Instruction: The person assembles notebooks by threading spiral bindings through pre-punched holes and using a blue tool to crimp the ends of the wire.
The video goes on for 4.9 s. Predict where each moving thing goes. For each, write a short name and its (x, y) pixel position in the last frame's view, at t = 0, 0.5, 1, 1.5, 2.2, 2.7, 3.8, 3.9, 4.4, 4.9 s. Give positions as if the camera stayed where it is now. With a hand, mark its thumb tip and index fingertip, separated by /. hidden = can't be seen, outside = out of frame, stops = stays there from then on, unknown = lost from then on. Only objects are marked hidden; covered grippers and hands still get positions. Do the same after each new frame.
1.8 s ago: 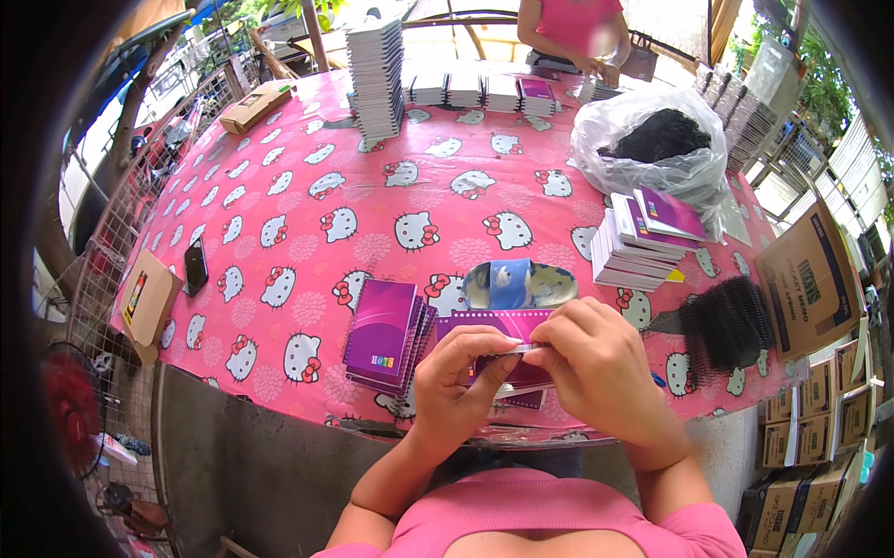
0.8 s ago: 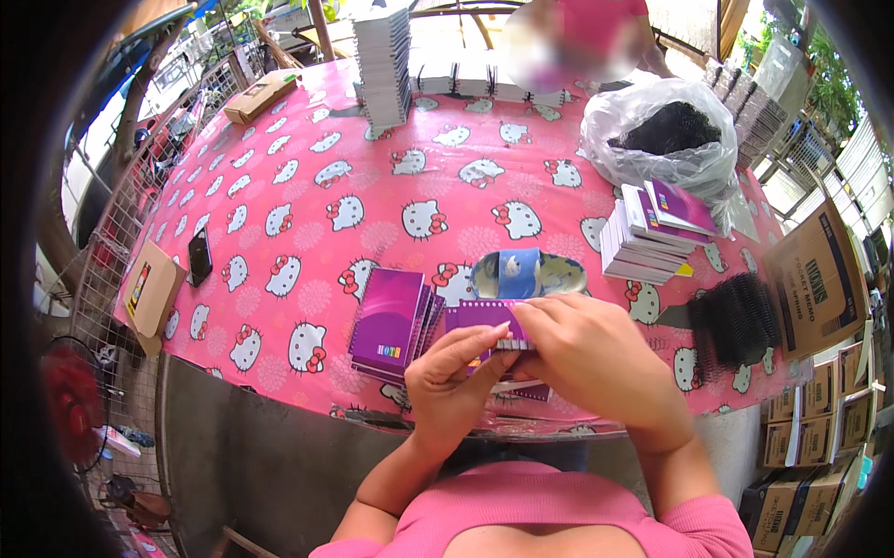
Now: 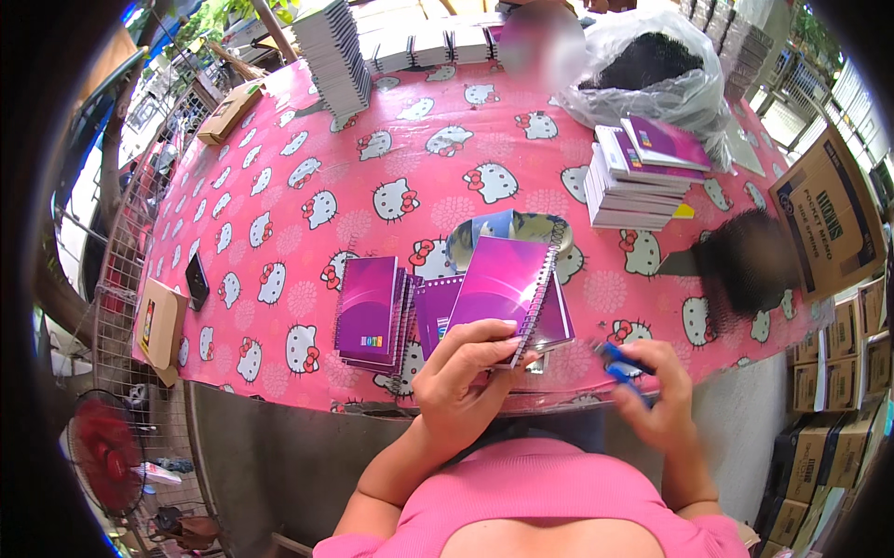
purple notebook: (500, 296) (502, 297) (328, 324) (372, 301) stops
purple notebook: (550, 315) (550, 315) (550, 315) (545, 292) (511, 305) (505, 303) (512, 310) (509, 310) (497, 316) (493, 314)
blue-handled pliers: (620, 365) (553, 388) (637, 327) (635, 332) stops
blue slide sandal: (510, 234) (510, 234) (510, 234) (510, 234) (510, 234) (510, 234) (510, 234) (510, 234) (510, 234) (559, 178)
black spiral coil: (538, 294) (546, 295) (343, 322) hidden hidden hidden hidden hidden hidden hidden
black spiral coil: hidden hidden hidden hidden (694, 277) (607, 307) (599, 304) (594, 303) (578, 313) (623, 317)
left hand: (530, 354)/(515, 340) (503, 346)/(506, 343) (343, 256)/(345, 216) (434, 301)/(394, 240) (531, 312)/(525, 286) (540, 307)/(530, 293) (542, 310)/(536, 289) (541, 309)/(535, 289) (539, 320)/(532, 297) (529, 314)/(510, 281)
right hand: (616, 384)/(630, 346) (592, 391)/(565, 379) (601, 315)/(620, 276) (582, 306)/(598, 286) (696, 271)/(707, 265) (604, 316)/(610, 284) (575, 312)/(586, 280) (570, 313)/(579, 281) (568, 296)/(571, 280) (570, 224)/(572, 198)

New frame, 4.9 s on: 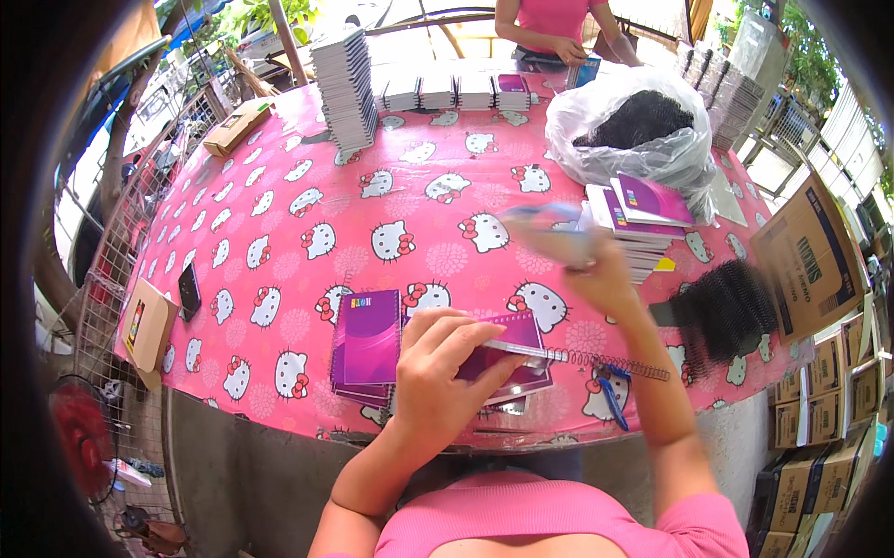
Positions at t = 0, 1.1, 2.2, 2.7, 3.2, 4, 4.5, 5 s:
purple notebook: (482, 356) (514, 333) (485, 344) (362, 338) stops
purple notebook: (514, 332) (514, 332) (514, 332) (514, 332) (533, 336) (494, 357) stops
blue-handled pliers: (606, 384) (606, 384) (538, 430) (600, 375) (602, 390) stops
blue slide sandal: (549, 233) (524, 266) (530, 299) stops
black spiral coil: (601, 363) (529, 330) (527, 345) (399, 329) stops
black spiral coil: hidden hidden hidden hidden hidden (680, 316) (603, 343) (572, 353)
left hand: (514, 358)/(499, 327) (456, 346)/(440, 311) (498, 394)/(498, 394) (323, 355)/(318, 365) (306, 419)/(280, 402) (506, 353)/(505, 336) (523, 355)/(516, 336) (524, 355)/(518, 337)
right hand: (556, 275)/(560, 251) (549, 296)/(548, 265) (552, 429)/(529, 422) (584, 374)/(606, 340) (558, 333)/(579, 314) (678, 312)/(686, 307) (589, 353)/(588, 327) (561, 356)/(567, 338)

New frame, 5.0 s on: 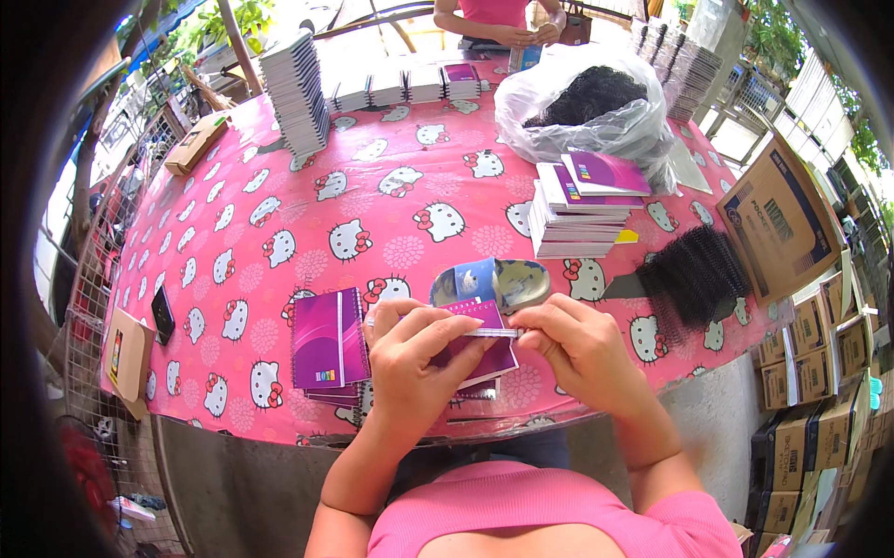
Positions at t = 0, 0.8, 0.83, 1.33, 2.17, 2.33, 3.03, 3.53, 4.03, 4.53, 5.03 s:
purple notebook: (454, 343) (451, 351) (449, 353) (456, 339) (456, 325) (479, 320) (474, 313) (439, 327) (439, 336) (306, 357) (326, 341)
purple notebook: (481, 314) (481, 314) (481, 314) (481, 314) (481, 314) (481, 314) (481, 314) (481, 314) (481, 314) (481, 314) (479, 334)
blue-handled pliers: (573, 367) (573, 367) (573, 367) (573, 367) (573, 367) (573, 367) (573, 367) (575, 363) (497, 413) (562, 347) (565, 362)
blue slide sandal: (489, 285) (489, 285) (489, 285) (631, 293) (568, 265) (538, 238) (486, 251) (486, 277) stops
black spiral coil: (531, 332) (534, 336) (550, 332) (580, 341) (548, 314) (528, 307) (495, 287) (484, 322) (486, 327) (330, 343) (351, 335)
left hand: (482, 339)/(473, 321) (481, 347)/(473, 329) (480, 349)/(472, 331) (494, 338)/(471, 323) (464, 315)/(432, 276) (449, 316)/(422, 279) (436, 318)/(421, 292) (468, 374)/(459, 364) (462, 379)/(462, 375) (303, 291)/(312, 269) (348, 317)/(308, 261)
right hand: (519, 336)/(523, 318) (514, 312)/(519, 306) (523, 293)/(525, 288) (570, 273)/(550, 261) (523, 285)/(510, 255) (511, 270)/(506, 246) (515, 285)/(521, 256) (566, 381)/(582, 345) (511, 411)/(499, 410) (552, 355)/(574, 321) (506, 320)/(522, 301)

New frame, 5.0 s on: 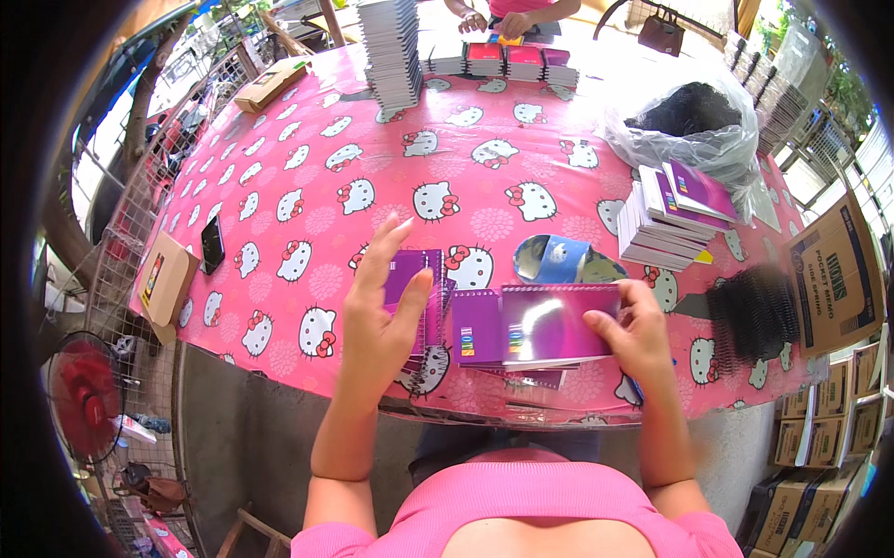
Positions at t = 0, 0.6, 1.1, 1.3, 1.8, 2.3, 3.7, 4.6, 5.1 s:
purple notebook: (562, 322) (561, 313) (576, 318) (569, 322) (553, 320) (514, 331) (538, 332) (546, 310) (546, 313)
blue slide sandal: (567, 262) (567, 262) (567, 262) (567, 262) (567, 262) (567, 262) (720, 273) (651, 243) (590, 246)
black spiral coil: hidden hidden (695, 295) (623, 330) (628, 332) (617, 323) (632, 350) (616, 308) (587, 313)
left hand: (438, 280)/(402, 212) (543, 318)/(544, 302) (566, 327)/(559, 303) (565, 333)/(556, 314) (574, 333)/(564, 313) (579, 329)/(574, 309) (578, 336)/(563, 297) (534, 291)/(507, 254) (514, 288)/(503, 255)
right hand: (586, 313)/(604, 297) (633, 307)/(652, 290) (688, 309)/(684, 284) (618, 338)/(619, 310) (612, 333)/(612, 317) (594, 335)/(610, 304) (645, 295)/(630, 270) (594, 260)/(596, 240) (578, 266)/(577, 241)

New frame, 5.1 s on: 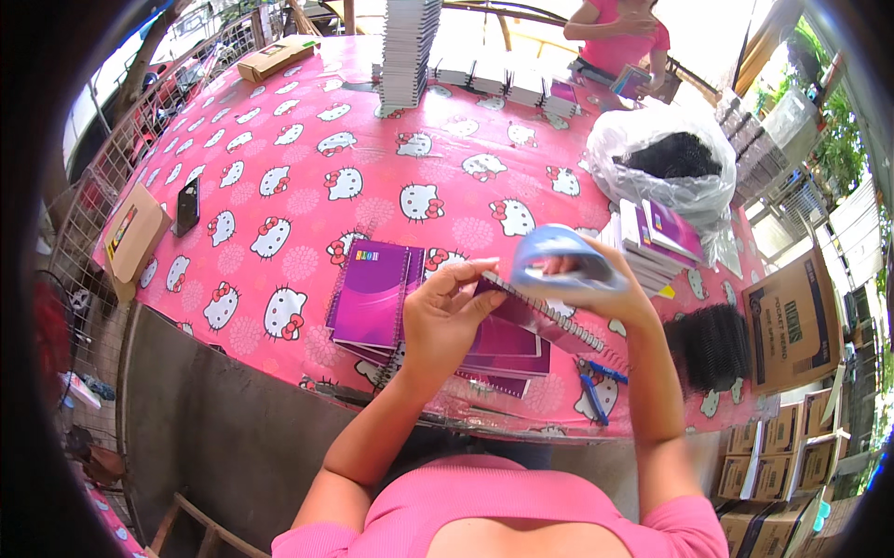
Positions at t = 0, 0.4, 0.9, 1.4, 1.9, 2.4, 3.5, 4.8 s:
purple notebook: (534, 315) (537, 316) (540, 326) (523, 309) (493, 280) (502, 312) (377, 289) (377, 289)
purple notebook: (503, 340) (503, 340) (503, 340) (503, 340) (503, 340) (503, 340) (491, 326) (516, 333)
blue-handled pliers: (594, 382) (594, 382) (594, 382) (594, 382) (588, 385) (544, 400) (597, 387) (597, 387)
blue slide sandal: (567, 266) (529, 247) (531, 270) stops
black spiral coil: (566, 322) (560, 300) (555, 319) (529, 296) (545, 277) (542, 315) (346, 276) (346, 276)
left hand: (496, 294)/(491, 261) (497, 304)/(492, 275) (510, 324)/(502, 290) (500, 316)/(498, 292) (509, 361)/(510, 356) (500, 370)/(514, 359) (432, 310)/(406, 276) (540, 341)/(540, 337)
right hand: (554, 283)/(556, 260) (556, 281)/(559, 261) (596, 336)/(611, 296) (534, 334)/(549, 290) (579, 402)/(609, 373) (542, 422)/(554, 386) (525, 340)/(551, 315) (681, 337)/(705, 330)

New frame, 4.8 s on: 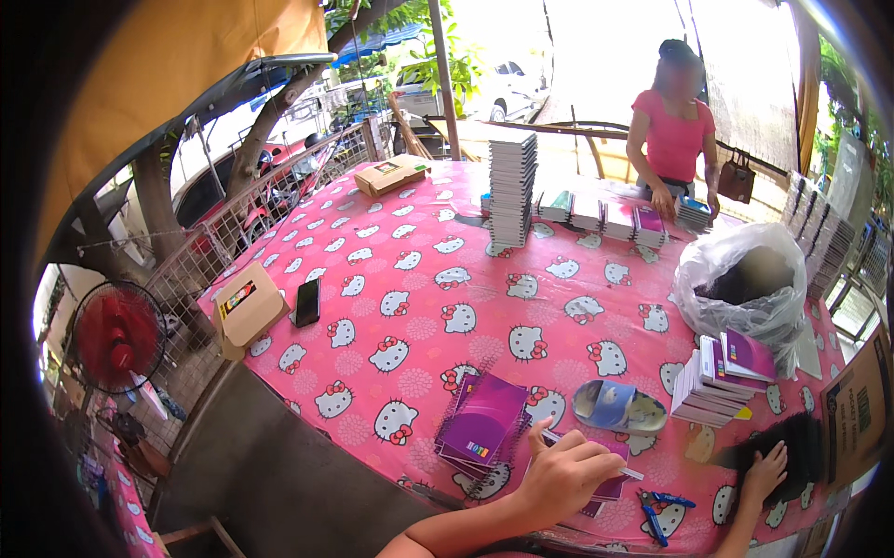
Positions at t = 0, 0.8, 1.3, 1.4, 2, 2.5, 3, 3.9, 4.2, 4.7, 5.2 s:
blue slide sandal: (619, 407) (619, 407) (619, 407) (619, 407) (619, 407) (619, 407) (710, 458) (640, 423) stops
black spiral coil: hidden (655, 472) (646, 469) (653, 468) (640, 469) (655, 487) (671, 488) (633, 458) stops
left hand: (615, 469)/(615, 466) (620, 470)/(617, 460) (618, 471)/(619, 458) (617, 469)/(617, 454) (611, 469)/(612, 459) (607, 481)/(611, 466) (612, 468)/(606, 451) stops
right hand: (758, 453)/(781, 442) (652, 479)/(657, 462) (638, 478)/(641, 457) (638, 474)/(646, 452) (626, 471)/(636, 458) (656, 432)/(655, 420) (707, 413)/(693, 399) (639, 461)/(645, 447) (634, 459)/(643, 448) (629, 460)/(638, 455) (623, 482)/(642, 455)

